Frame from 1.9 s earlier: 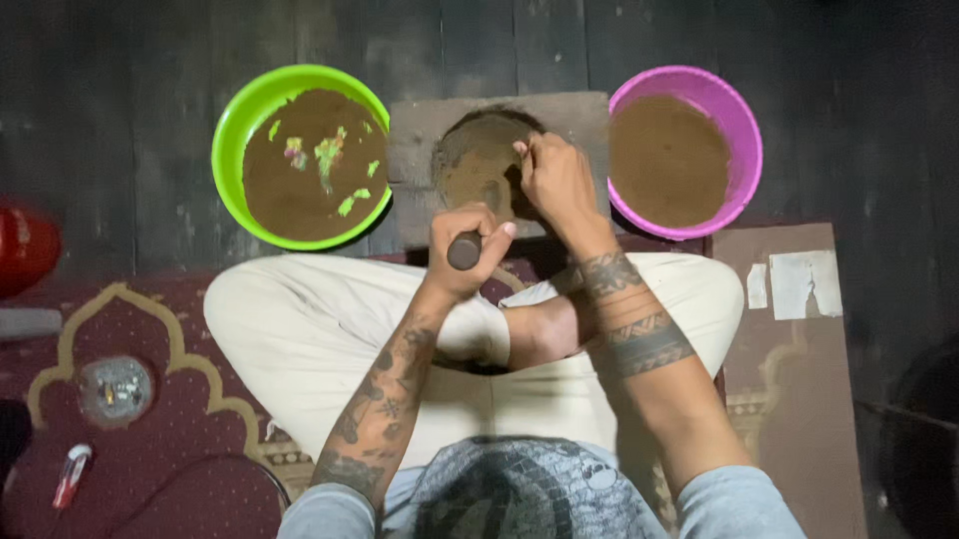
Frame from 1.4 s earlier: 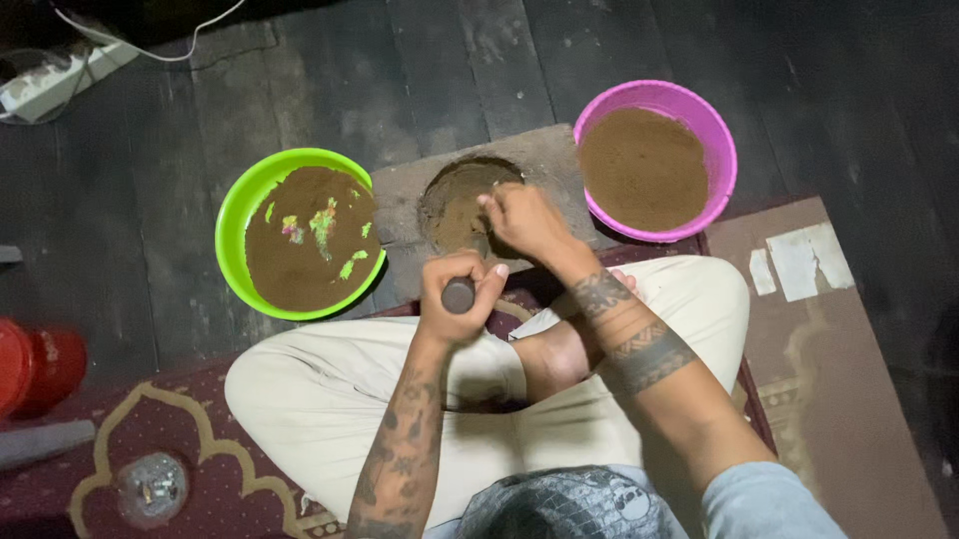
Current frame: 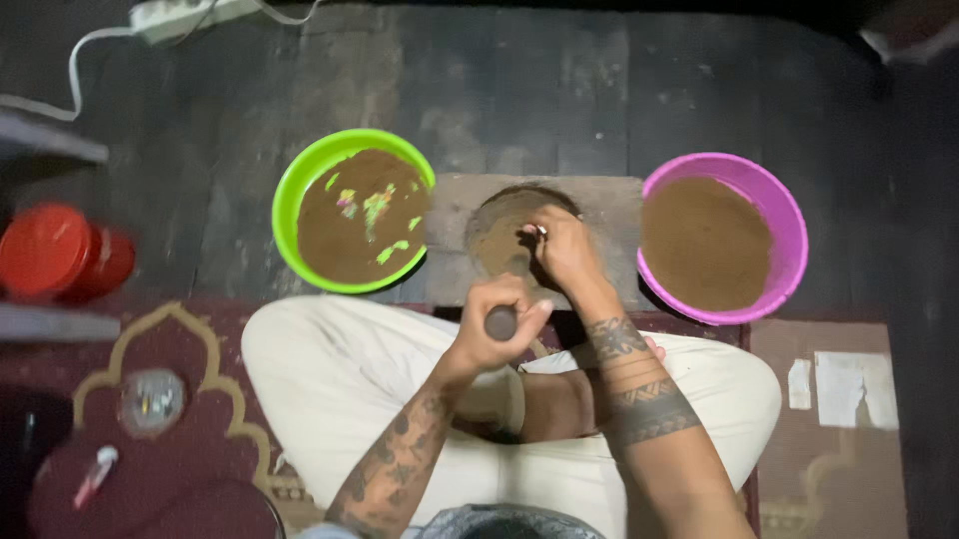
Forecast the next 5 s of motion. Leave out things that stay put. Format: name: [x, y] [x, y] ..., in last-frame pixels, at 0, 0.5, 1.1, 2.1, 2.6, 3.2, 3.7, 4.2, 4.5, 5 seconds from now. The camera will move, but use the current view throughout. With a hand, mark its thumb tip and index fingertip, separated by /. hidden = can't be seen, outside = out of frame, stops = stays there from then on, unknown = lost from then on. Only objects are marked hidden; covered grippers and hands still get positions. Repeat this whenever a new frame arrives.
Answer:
dark cylindrical pestle: [502, 316] [504, 328] [508, 321] [477, 360] [506, 319] [491, 313] [494, 319] [501, 325] [488, 328] [511, 328]
left hand: [548, 304]/[515, 329] [554, 316]/[517, 334] [559, 315]/[520, 332] [543, 350]/[505, 379] [555, 315]/[519, 334] [536, 300]/[504, 323] [540, 302]/[506, 329] [553, 312]/[515, 335] [542, 313]/[504, 343] [561, 320]/[524, 340]
right hand: [530, 227]/[524, 229] [525, 231]/[518, 234] [527, 224]/[529, 228] [519, 241]/[529, 246] [526, 233]/[533, 240] [519, 240]/[518, 241] [528, 228]/[525, 228] [524, 223]/[521, 225] [523, 242]/[529, 246] [511, 237]/[507, 237]

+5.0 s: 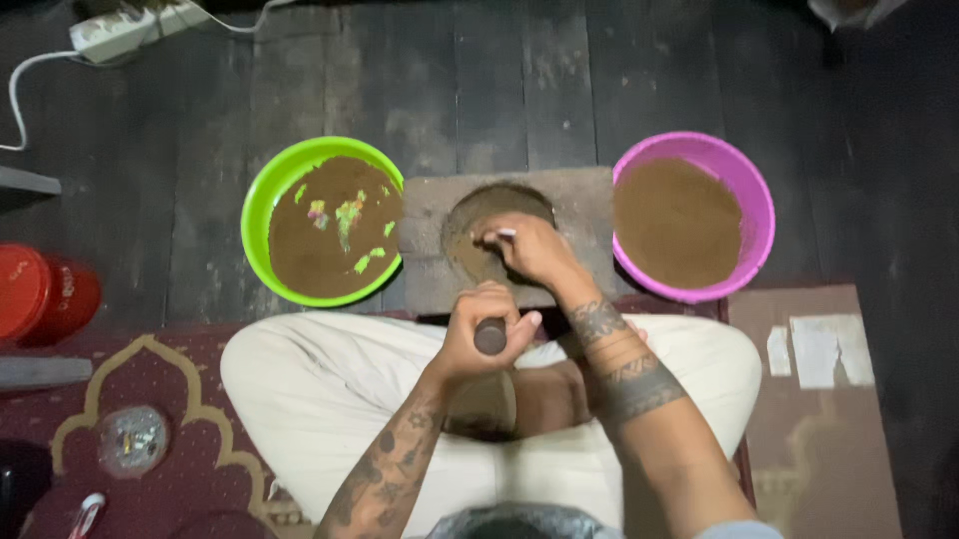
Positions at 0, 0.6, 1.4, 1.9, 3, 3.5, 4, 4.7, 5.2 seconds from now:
dark cylindrical pestle: [490, 329] [501, 307] [478, 335] [499, 326] [423, 308] stops
small metal spoon: [501, 234] [512, 212] [489, 241] [507, 220] [494, 230] [501, 227] [495, 217] [519, 223] [519, 219]
left hand: [539, 317]/[505, 340] [545, 297]/[510, 318] [533, 315]/[494, 349] [547, 315]/[515, 338] [469, 288]/[444, 320] stops
right hand: [484, 237]/[481, 237] [515, 220]/[513, 213] [486, 248]/[497, 253] [511, 221]/[509, 215] [494, 222]/[502, 227] [505, 222]/[515, 227] [493, 227]/[500, 233] [514, 225]/[525, 234] [512, 225]/[523, 220]

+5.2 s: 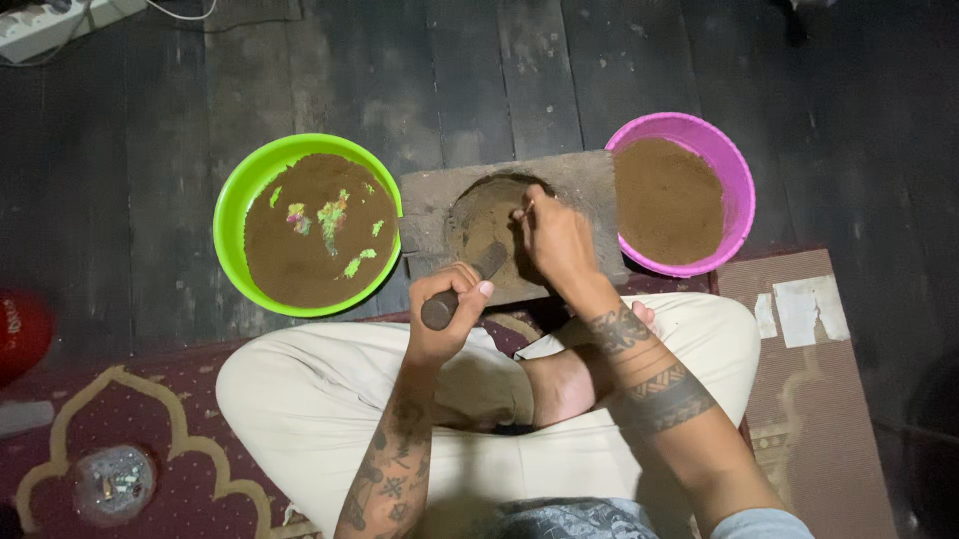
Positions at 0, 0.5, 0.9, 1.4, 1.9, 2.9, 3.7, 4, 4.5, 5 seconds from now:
dark cylindrical pestle: [444, 305] [448, 305] [475, 311] [502, 323] [520, 332] [506, 333] [512, 340] [503, 318] stops
small metal spoon: [526, 208] [525, 210] [522, 210] [518, 214] [517, 213] [508, 224] [505, 228] [506, 219] [513, 206] [508, 227]
left hand: [489, 283]/[467, 314] [489, 281]/[468, 316] [526, 278]/[496, 321] [546, 288]/[521, 330] [572, 307]/[535, 342] [560, 315]/[526, 346] [567, 319]/[532, 350] [548, 297]/[517, 325] [553, 296]/[522, 328] [560, 309]/[525, 336]
right hand: [519, 214]/[529, 208] [516, 211]/[526, 221] [519, 211]/[523, 219] [515, 215]/[515, 220] [517, 212]/[514, 212] [503, 225]/[512, 234] [510, 218]/[512, 227] [500, 212]/[502, 217] [511, 203]/[505, 208] [508, 225]/[506, 230]

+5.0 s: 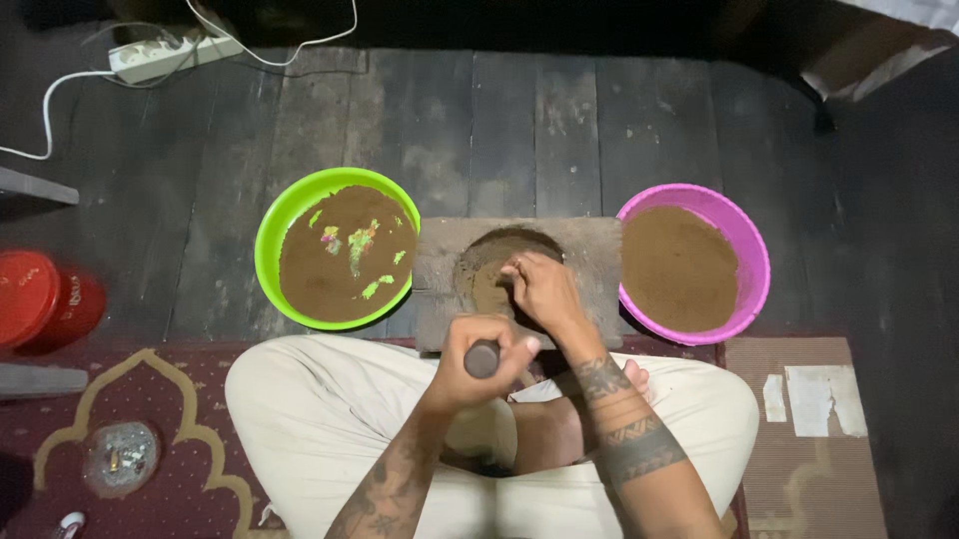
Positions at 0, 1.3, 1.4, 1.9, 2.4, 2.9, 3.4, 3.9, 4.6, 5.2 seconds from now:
dark cylindrical pestle: [482, 355] [474, 362] [474, 349] [474, 361] [488, 361] [476, 398] [474, 394] [486, 357] [480, 371] [488, 399]
small metal spoon: [512, 271] [523, 253] [528, 249] [516, 254] [514, 262] [515, 267] [502, 277] [518, 263] [506, 272] [511, 272]
left hand: [535, 350]/[500, 371] [520, 335]/[490, 370] [520, 326]/[490, 364] [523, 340]/[491, 372] [540, 351]/[500, 375] [545, 376]/[497, 412] [539, 376]/[493, 416] [536, 343]/[502, 371] [535, 359]/[497, 392] [546, 379]/[501, 412]
right hand: [512, 269]/[510, 273] [524, 245]/[522, 252] [526, 247]/[527, 254] [515, 252]/[510, 257] [517, 249]/[518, 263] [514, 258]/[519, 272] [501, 271]/[509, 282] [520, 265]/[522, 273] [506, 270]/[508, 277] [508, 274]/[519, 286]

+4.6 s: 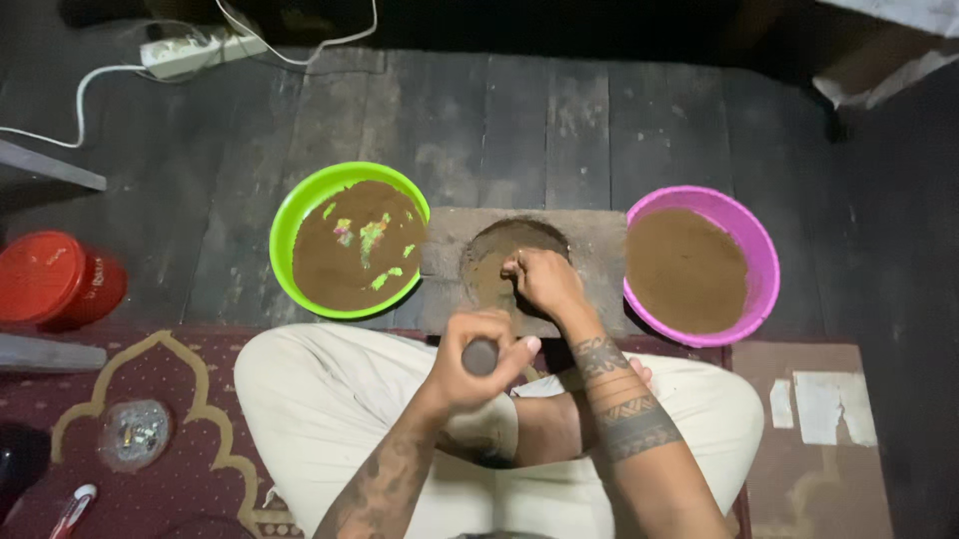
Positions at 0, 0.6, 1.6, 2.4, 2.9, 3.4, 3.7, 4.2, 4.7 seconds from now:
dark cylindrical pestle: [481, 352] [488, 378] [504, 349] [484, 362] [483, 354] [480, 329] [471, 398] [480, 370] [464, 348]
small metal spoon: [512, 265] [518, 267] [533, 247] [512, 265] [519, 257] [521, 240] [512, 261] [519, 259] [524, 264]
left hand: [535, 342]/[497, 372] [545, 361]/[500, 391] [552, 335]/[518, 361] [544, 350]/[497, 377] [534, 340]/[496, 370] [528, 320]/[494, 345] [530, 397]/[486, 403] [543, 349]/[501, 390] [514, 328]/[482, 361]
right hand: [512, 263]/[514, 270] [515, 268]/[525, 281] [529, 243]/[528, 248] [509, 269]/[510, 273] [522, 258]/[522, 262] [528, 242]/[512, 241] [516, 267]/[506, 272] [518, 265]/[521, 269] [524, 259]/[512, 261]

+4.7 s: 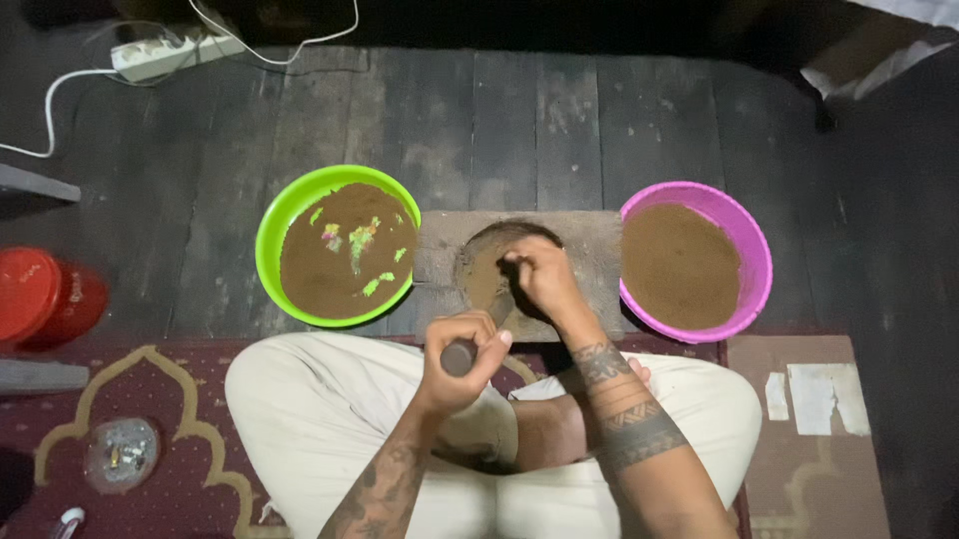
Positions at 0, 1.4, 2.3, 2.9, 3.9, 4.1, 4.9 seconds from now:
dark cylindrical pestle: [460, 353] [477, 386] [479, 344] [497, 353] [482, 383] [492, 351] [489, 357]
small metal spoon: [517, 260] [506, 249] [513, 254] [529, 244] [505, 255] [527, 244] [507, 263]
left hand: [511, 330]/[480, 366] [544, 369]/[502, 407] [526, 325]/[496, 354] [543, 334]/[510, 363] [544, 361]/[498, 401] [541, 340]/[507, 363] [541, 342]/[505, 374]
right hand: [518, 255]/[505, 258] [502, 259]/[506, 264] [512, 250]/[501, 254] [523, 238]/[520, 240] [502, 260]/[507, 269] [520, 241]/[519, 247] [498, 261]/[501, 269]

